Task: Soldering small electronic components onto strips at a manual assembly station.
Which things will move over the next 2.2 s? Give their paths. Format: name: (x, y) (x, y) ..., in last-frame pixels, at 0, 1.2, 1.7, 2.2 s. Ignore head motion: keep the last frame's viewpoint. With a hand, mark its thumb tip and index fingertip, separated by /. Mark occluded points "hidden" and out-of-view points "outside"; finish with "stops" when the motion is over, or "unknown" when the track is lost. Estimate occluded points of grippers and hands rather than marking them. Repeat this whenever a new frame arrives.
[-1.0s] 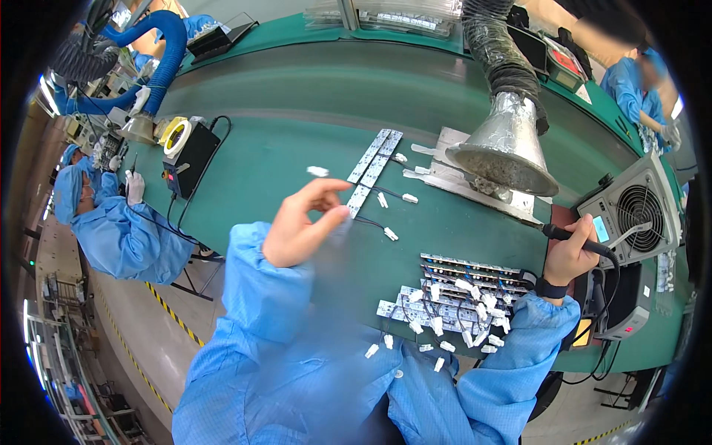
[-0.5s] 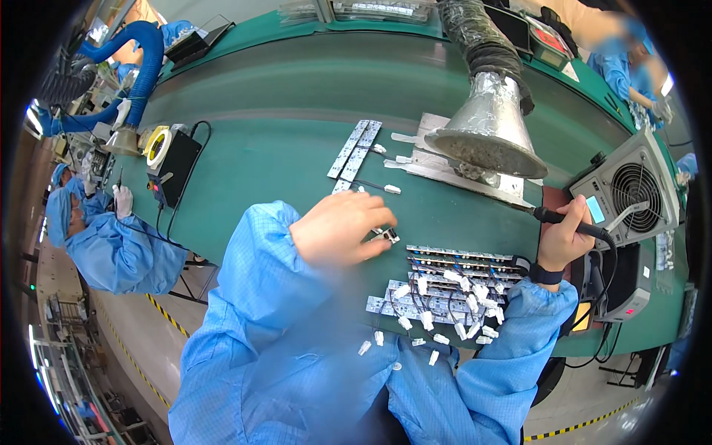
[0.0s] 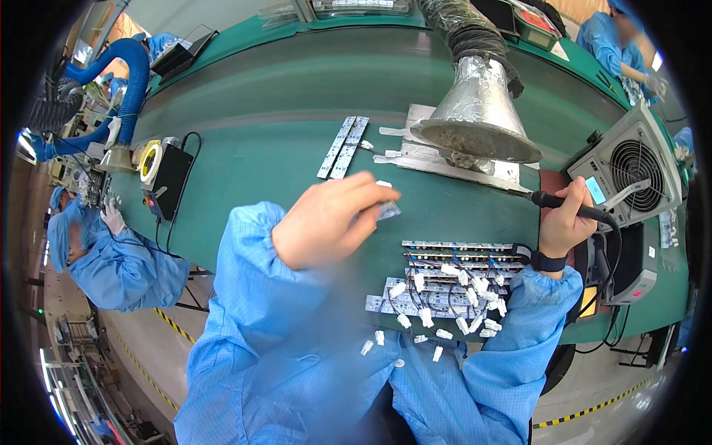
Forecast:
black soldering iron: (552, 201) (505, 207) stops
white circuit strip with wired connector: (383, 211) (448, 195) stops
left hand: (378, 216)/(395, 201) (440, 207)/(445, 188) stops
right hand: (579, 179)/(560, 198) (530, 178)/(516, 201) stops

